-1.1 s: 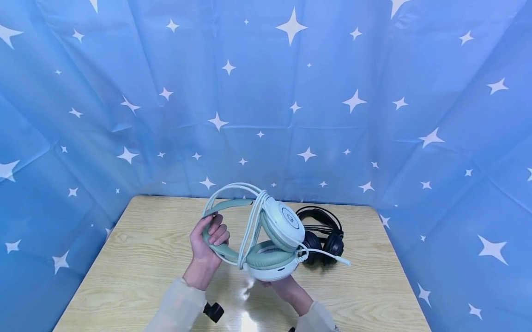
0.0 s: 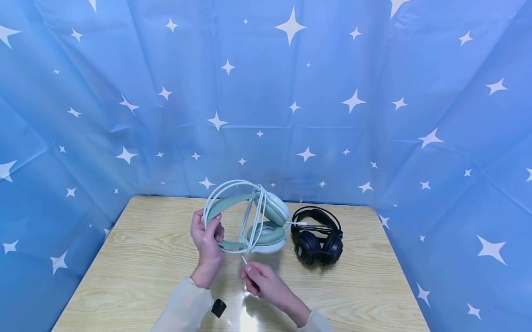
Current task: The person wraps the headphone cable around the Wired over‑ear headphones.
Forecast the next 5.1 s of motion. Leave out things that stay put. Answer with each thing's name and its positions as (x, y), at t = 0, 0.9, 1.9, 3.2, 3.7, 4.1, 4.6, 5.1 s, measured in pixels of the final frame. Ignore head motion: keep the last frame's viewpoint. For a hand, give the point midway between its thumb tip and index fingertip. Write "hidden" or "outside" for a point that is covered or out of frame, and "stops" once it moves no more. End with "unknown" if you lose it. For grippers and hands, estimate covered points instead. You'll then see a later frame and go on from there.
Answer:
mint and white wired over-ear headphones: (251, 220) (249, 228) (247, 249) (250, 262) (251, 266) (251, 264) (253, 261) (253, 259)
left hand: (223, 215) (235, 224) (236, 226) (230, 229) (234, 230) (237, 228) (240, 223) (239, 220)
right hand: (251, 275) (267, 264) (286, 251) (288, 236) (286, 241) (287, 240) (287, 234) (284, 232)

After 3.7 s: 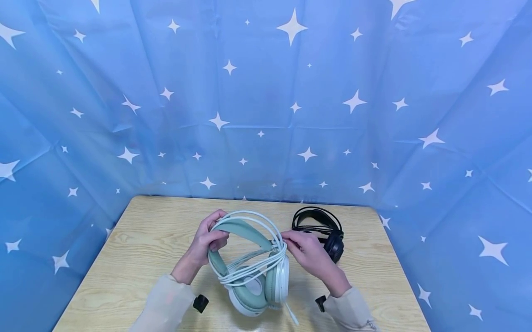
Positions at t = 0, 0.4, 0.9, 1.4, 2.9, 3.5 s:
mint and white wired over-ear headphones: (252, 266) (253, 264) (254, 261) (254, 259) (250, 245) (253, 238)
left hand: (235, 229) (238, 228) (241, 223) (240, 220) (216, 218) (212, 236)
right hand: (287, 241) (288, 240) (288, 234) (285, 232) (279, 229) (281, 228)

